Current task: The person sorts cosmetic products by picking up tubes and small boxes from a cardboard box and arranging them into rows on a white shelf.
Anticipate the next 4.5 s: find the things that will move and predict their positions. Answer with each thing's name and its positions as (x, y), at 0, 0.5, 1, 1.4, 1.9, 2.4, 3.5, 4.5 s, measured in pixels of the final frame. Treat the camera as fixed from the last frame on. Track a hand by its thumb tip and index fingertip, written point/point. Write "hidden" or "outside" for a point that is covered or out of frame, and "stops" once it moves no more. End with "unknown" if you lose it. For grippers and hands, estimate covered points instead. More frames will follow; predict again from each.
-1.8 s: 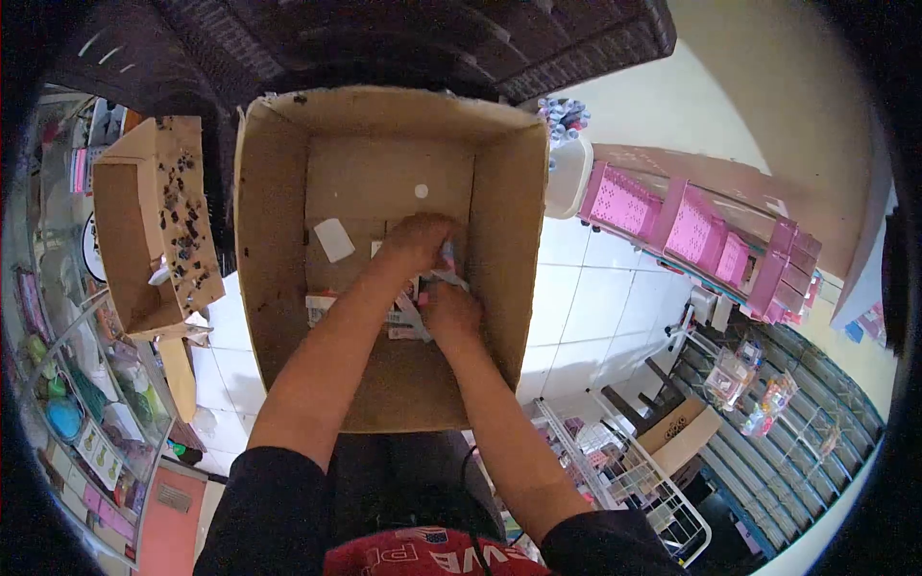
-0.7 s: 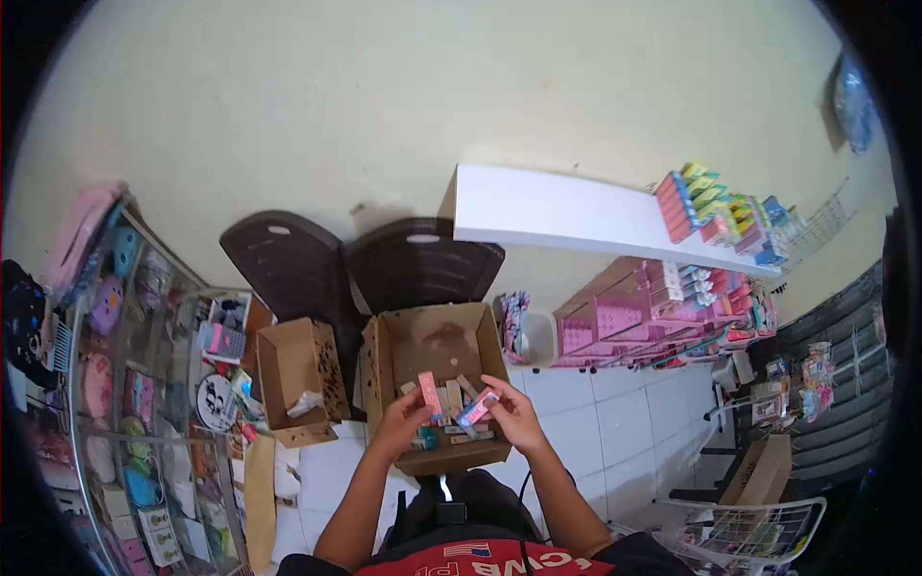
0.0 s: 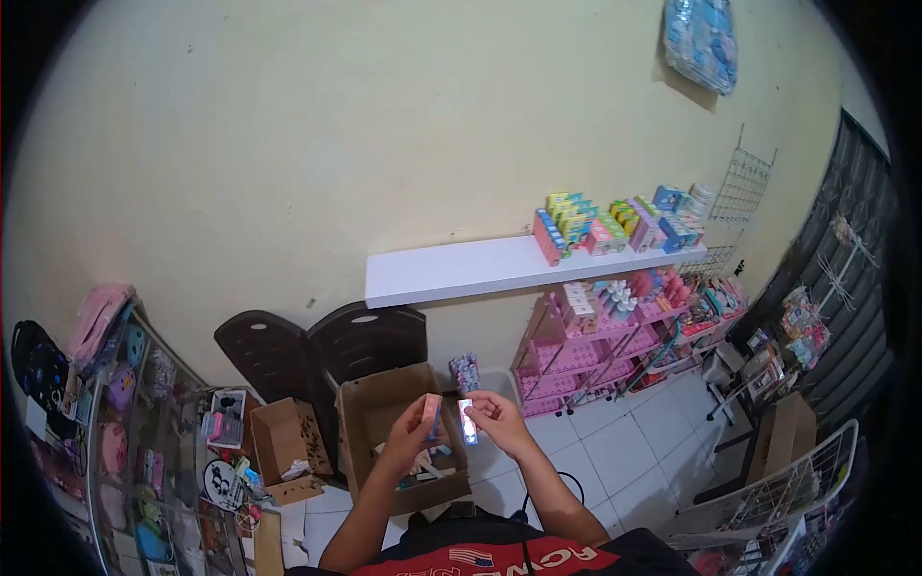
small pink and blue box: (431, 413) (514, 381) (543, 357) (533, 285) (517, 234) (522, 226) hidden (533, 230)
small pink and blue box: (468, 422) (577, 397) (581, 369) (565, 302) (542, 235) (533, 220) hidden (531, 222)
left hand: (432, 418)/(431, 398) (528, 387)/(512, 367) (539, 344)/(536, 332) (536, 278)/(529, 269) (518, 235)/(513, 227) (528, 228)/(524, 215) (533, 242)/(524, 235) (528, 251)/(521, 239)
right hand: (467, 409)/(465, 395) (587, 389)/(584, 374) (595, 354)/(590, 340) (575, 288)/(569, 273) (548, 228)/(542, 217) (543, 213)/(540, 206) (533, 220)/(533, 219) (553, 264)/(548, 252)

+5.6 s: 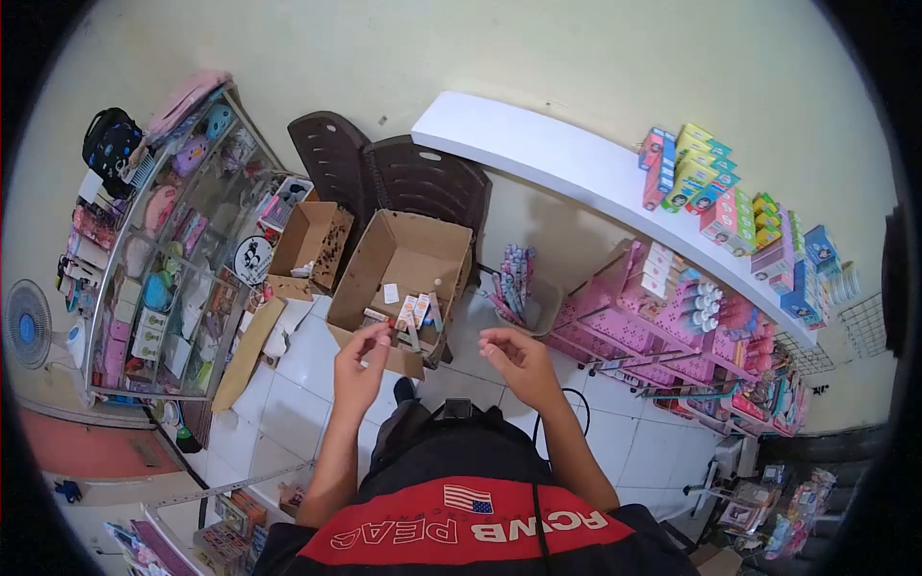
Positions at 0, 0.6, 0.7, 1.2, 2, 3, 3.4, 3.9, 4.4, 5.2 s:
small pink and blue box: hidden (379, 314) (379, 314) (379, 314) hidden (398, 273) (390, 260) (450, 227) (598, 198) (643, 160)
left hand: (386, 340)/(386, 327) (307, 283)/(312, 276) (314, 277)/(320, 271) (366, 266)/(371, 265) (396, 294)/(398, 290) (384, 270)/(392, 268) (377, 267)/(389, 254) (445, 238)/(460, 223) (593, 205)/(594, 191) (641, 172)/(640, 159)
right hand: (489, 350)/(483, 336) (395, 291)/(398, 287) (393, 287)/(397, 284) (417, 308)/(421, 310) (431, 318)/(439, 311) (396, 269)/(403, 259) (392, 257)/(396, 244) (461, 223)/(463, 205) (612, 232)/(621, 207) (667, 219)/(669, 210)

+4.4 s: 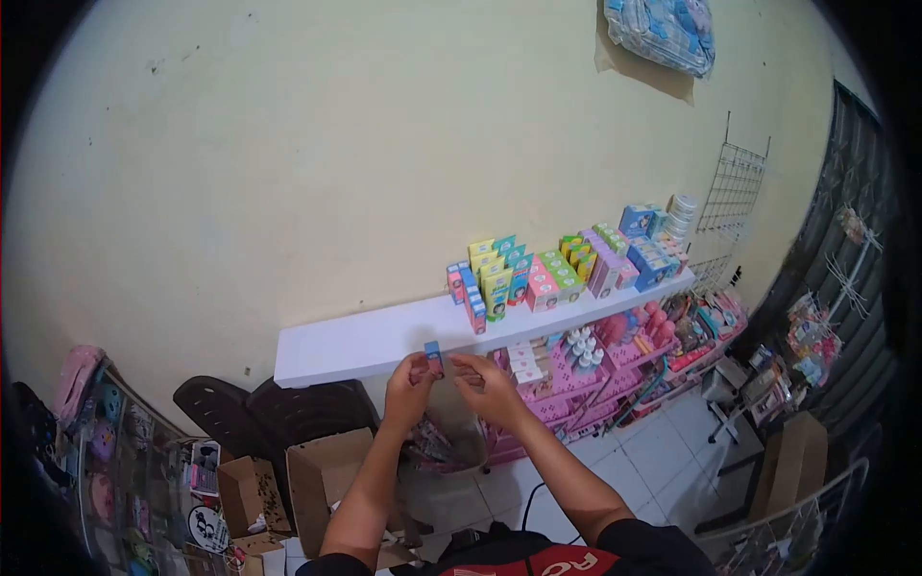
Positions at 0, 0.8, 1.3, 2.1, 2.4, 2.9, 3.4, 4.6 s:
small pink and blue box: (434, 360) (453, 298) stops
white box with yellow top: (364, 515) (364, 515) (364, 515) (364, 515) (364, 515) (364, 515) (367, 514) (323, 487)
white box with yellow top: (373, 507) (373, 507) (373, 507) (373, 507) (373, 507) (373, 507) (374, 505) (340, 483)
left hand: (433, 369)/(429, 356) (457, 308)/(451, 298) (457, 317)/(441, 297) (328, 478)/(313, 466) (321, 496)/(314, 487) (349, 512)/(346, 502) (369, 519)/(366, 509) (321, 485)/(316, 473)
right hand: (458, 380)/(452, 357) (497, 330)/(494, 322) (499, 331)/(496, 324) (400, 424)/(394, 416) (362, 468)/(359, 461) (355, 505)/(361, 499) (368, 514)/(371, 496) (340, 481)/(343, 464)

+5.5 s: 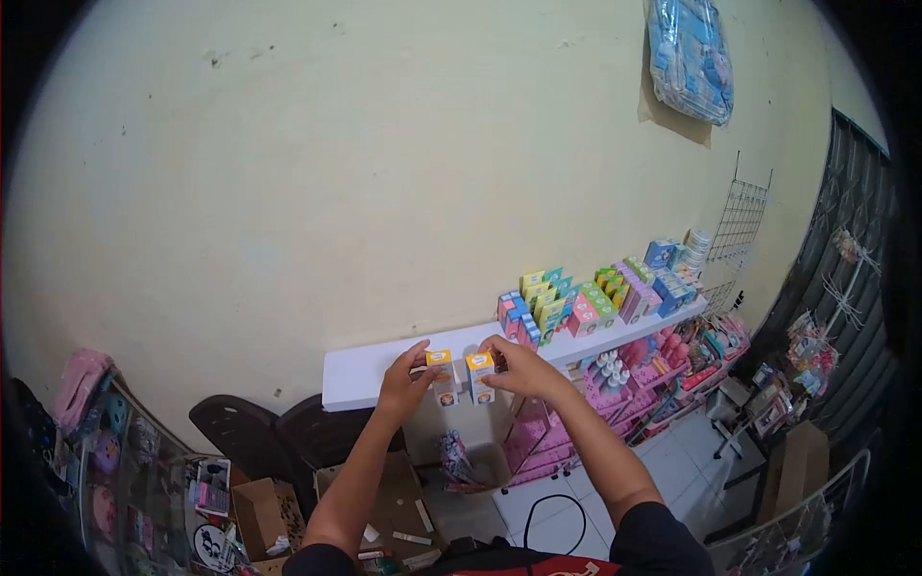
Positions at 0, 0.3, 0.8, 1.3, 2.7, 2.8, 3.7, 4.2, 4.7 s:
white box with yellow top: (442, 376) (449, 330) (466, 309) (469, 316) (482, 318) (484, 317) (489, 308) (499, 312) (499, 312)
white box with yellow top: (481, 377) (480, 324) (485, 303) (484, 302) (480, 295) (483, 294) (484, 292) (488, 304) (488, 304)
left hand: (438, 372)/(430, 348) (450, 321)/(445, 301) (465, 301)/(460, 288) (468, 307)/(465, 292) (484, 307)/(480, 293) (485, 307)/(481, 294) (487, 333)/(470, 310) (391, 448)/(384, 437) (378, 526)/(374, 521)
right hand: (486, 381)/(485, 356) (487, 321)/(482, 302) (495, 293)/(491, 280) (495, 292)/(494, 278) (501, 291)/(498, 282) (504, 286)/(500, 280) (503, 303)/(503, 297) (433, 438)/(428, 428) (408, 529)/(409, 526)

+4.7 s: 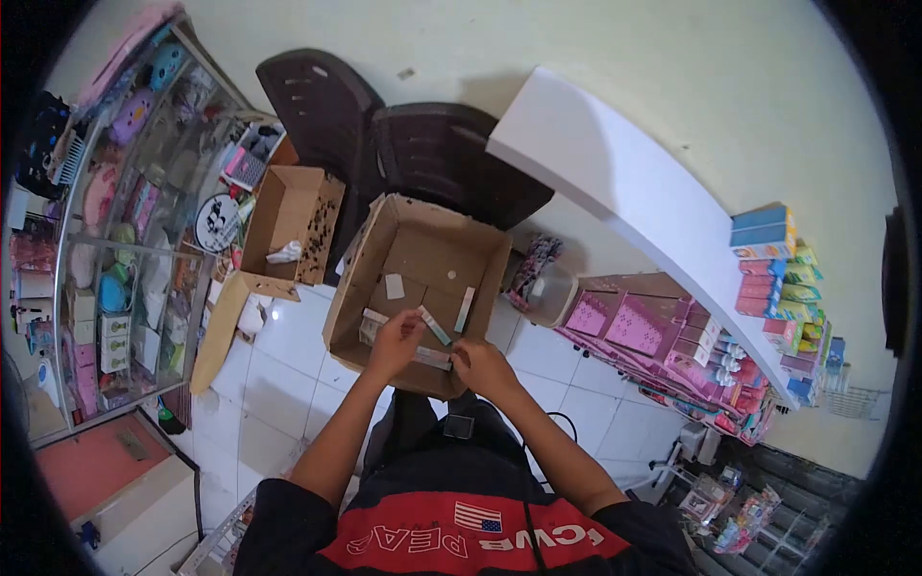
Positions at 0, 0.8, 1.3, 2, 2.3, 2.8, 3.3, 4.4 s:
slim teal and pink box: (434, 325) (434, 326) (429, 320) (418, 314) (446, 341) (474, 343) (531, 339) (746, 256)
slim teal and pink box: (464, 310) (465, 300) (463, 295) (451, 307) (467, 323) (537, 335) (552, 349) (758, 318)
left hand: (422, 326)/(420, 313) (419, 319)/(428, 311) (410, 319)/(414, 313) (405, 331)/(407, 317) (422, 357)/(433, 338) (458, 378)/(464, 357) (513, 378)/(518, 349) (720, 289)/(723, 261)
right hand: (455, 357)/(457, 350) (449, 318)/(458, 311) (452, 312)/(456, 304) (456, 327)/(462, 306) (479, 338)/(487, 315) (558, 333)/(560, 308) (579, 331)/(564, 315) (783, 350)/(788, 323)

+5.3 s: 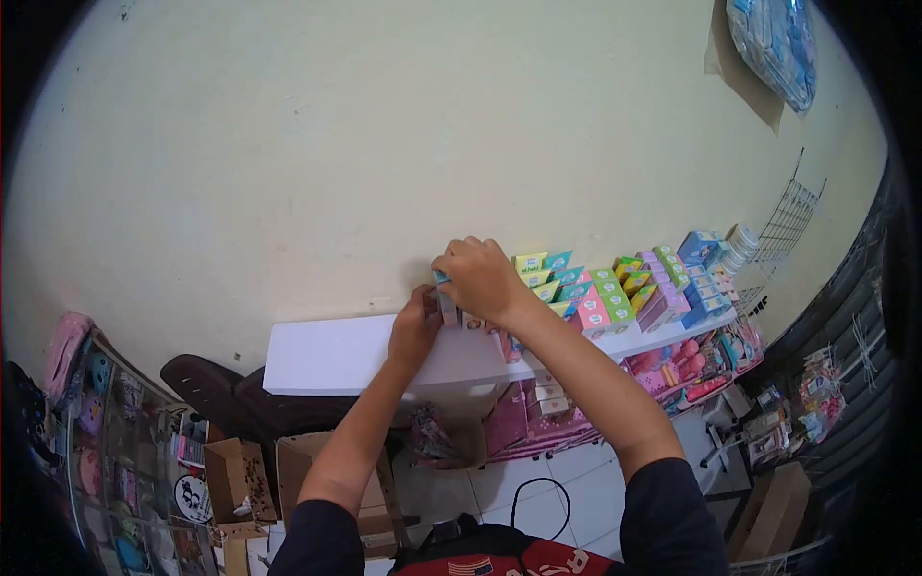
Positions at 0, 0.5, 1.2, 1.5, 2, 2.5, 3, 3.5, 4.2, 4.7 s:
left hand: (439, 316)/(431, 289) (456, 323)/(445, 289) (455, 322)/(446, 297) (457, 323)/(449, 301) (445, 339)/(424, 308) (354, 441)/(338, 413) (276, 490)/(268, 476) (340, 520)/(335, 510) (368, 540)/(369, 536) (359, 537)/(360, 532)
right hand: (446, 288)/(442, 273) (455, 288)/(452, 277) (484, 319)/(486, 303) (470, 387)/(472, 370) (465, 455)/(465, 438) (393, 454)/(389, 434) (320, 479)/(315, 467) (341, 505)/(344, 500) (395, 543)/(396, 524) (385, 540)/(388, 524)

